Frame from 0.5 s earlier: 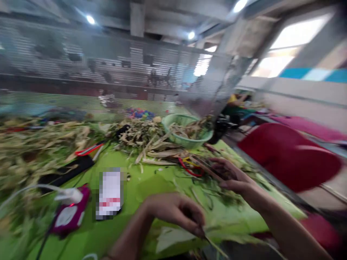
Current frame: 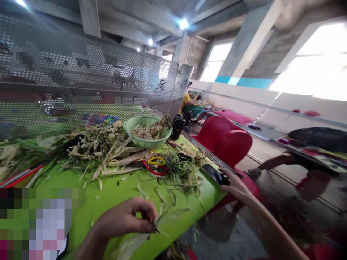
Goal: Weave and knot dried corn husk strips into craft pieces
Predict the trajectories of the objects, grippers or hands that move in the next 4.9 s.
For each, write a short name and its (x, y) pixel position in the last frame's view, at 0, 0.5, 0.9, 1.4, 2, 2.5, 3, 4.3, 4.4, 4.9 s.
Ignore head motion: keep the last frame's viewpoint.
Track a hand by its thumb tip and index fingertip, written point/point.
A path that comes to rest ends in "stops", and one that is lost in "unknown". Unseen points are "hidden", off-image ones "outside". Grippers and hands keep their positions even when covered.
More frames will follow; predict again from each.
black smartphone with dark screen: (215, 175) (201, 163) stops
bunch of pale corn husk strips: (149, 231) (136, 189) (130, 174) (125, 163) (129, 155) (125, 158) (136, 155) (129, 160) (133, 156) (135, 159)
left hand: (158, 231)/(155, 228) (135, 169)/(132, 170) (126, 161)/(124, 160) (118, 162)/(118, 156) (127, 166)/(130, 168) (126, 165)/(130, 170) (129, 168)/(132, 173) unknown
right hand: (220, 182)/(218, 168) (192, 156)/(190, 149) (130, 170)/(131, 172) (141, 162)/(137, 162) (134, 161)/(133, 163) (130, 168)/(131, 172) (143, 151)/(141, 151) (133, 170)/(130, 167) (137, 158)/(136, 157) (137, 160)/(136, 158)

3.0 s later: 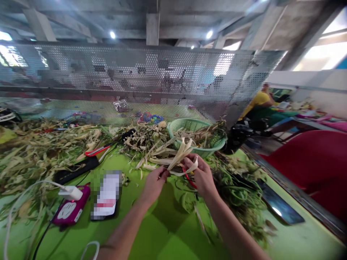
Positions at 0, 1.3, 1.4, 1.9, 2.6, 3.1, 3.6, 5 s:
bunch of pale corn husk strips: (176, 160) (169, 164) (174, 161) (175, 164) (166, 161) (166, 162) (170, 161) (169, 164)
right hand: (185, 159)/(182, 157) (172, 175)/(169, 170) (178, 164)/(177, 163) (178, 166)/(177, 163) (169, 175)/(164, 172) (166, 182)/(164, 183) (172, 169)/(171, 170) (175, 164)/(178, 170)

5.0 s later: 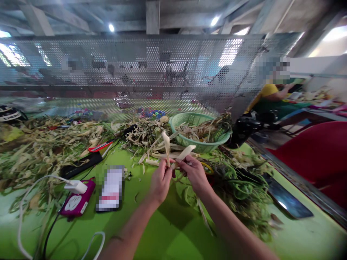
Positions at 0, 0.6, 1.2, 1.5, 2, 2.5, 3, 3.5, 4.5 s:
bunch of pale corn husk strips: (171, 158) (161, 152) (166, 165) (167, 164) (167, 158) (172, 159) (169, 156) (169, 162) (171, 172)
left hand: (173, 167)/(176, 166) (165, 161)/(167, 157) (167, 166)/(170, 165) (168, 164)/(170, 160) (169, 163)/(172, 160) (172, 166)/(167, 150) (170, 164)/(173, 159) (167, 162)/(170, 158) (168, 166)/(171, 164)
right hand: (177, 159)/(181, 164) (182, 155)/(181, 157) (168, 174)/(164, 174) (169, 174)/(162, 172) (176, 163)/(176, 160) (177, 160)/(175, 159) (175, 159)/(178, 167) (173, 171)/(175, 175) (172, 165)/(169, 166)

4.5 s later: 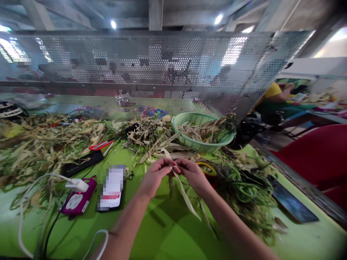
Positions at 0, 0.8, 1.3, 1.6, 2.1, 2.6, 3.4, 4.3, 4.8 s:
bunch of pale corn husk strips: (175, 173) (166, 167) (160, 172) (158, 175) (173, 166) (172, 162) (164, 166) (172, 160) (169, 157)
left hand: (172, 166)/(174, 164) (165, 160)/(164, 157) (166, 162)/(164, 158) (166, 162)/(165, 158) (172, 165)/(173, 164) (169, 164)/(169, 161) (167, 168)/(170, 161) (173, 171)/(178, 162) (171, 163)/(171, 158)
right hand: (175, 165)/(172, 166) (173, 170)/(171, 170) (161, 187)/(156, 188) (159, 187)/(157, 190) (179, 161)/(180, 159) (175, 163)/(177, 164) (173, 174)/(169, 165) (175, 166)/(177, 167) (174, 163)/(174, 167)

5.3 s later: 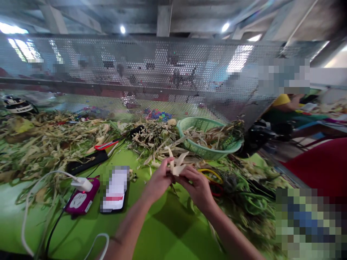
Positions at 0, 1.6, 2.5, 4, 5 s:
left hand: (176, 176)/(175, 160) (180, 182)/(180, 166) (176, 176)/(171, 167) (178, 175)/(176, 169) (179, 171)/(179, 169)
right hand: (176, 176)/(173, 174) (180, 174)/(175, 174) (180, 172)/(177, 170) (181, 172)/(179, 171) (180, 171)/(181, 167)

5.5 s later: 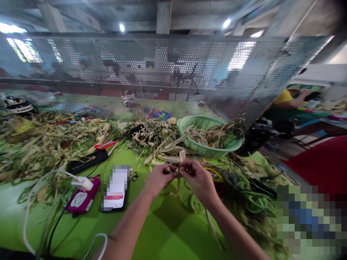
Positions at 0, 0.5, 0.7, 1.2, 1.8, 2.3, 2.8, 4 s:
left hand: (182, 173)/(180, 171) (174, 164)/(175, 160) (177, 166)/(178, 163) (173, 167)/(175, 167) (176, 170)/(180, 169) (175, 170)/(180, 173) (173, 169)/(180, 169) (177, 165)/(182, 166)
right hand: (181, 170)/(181, 166) (180, 166)/(180, 168) (179, 166)/(177, 166) (188, 163)/(188, 164) (179, 169)/(177, 163) (181, 167)/(180, 157) (187, 163)/(186, 155) (183, 165)/(181, 172)

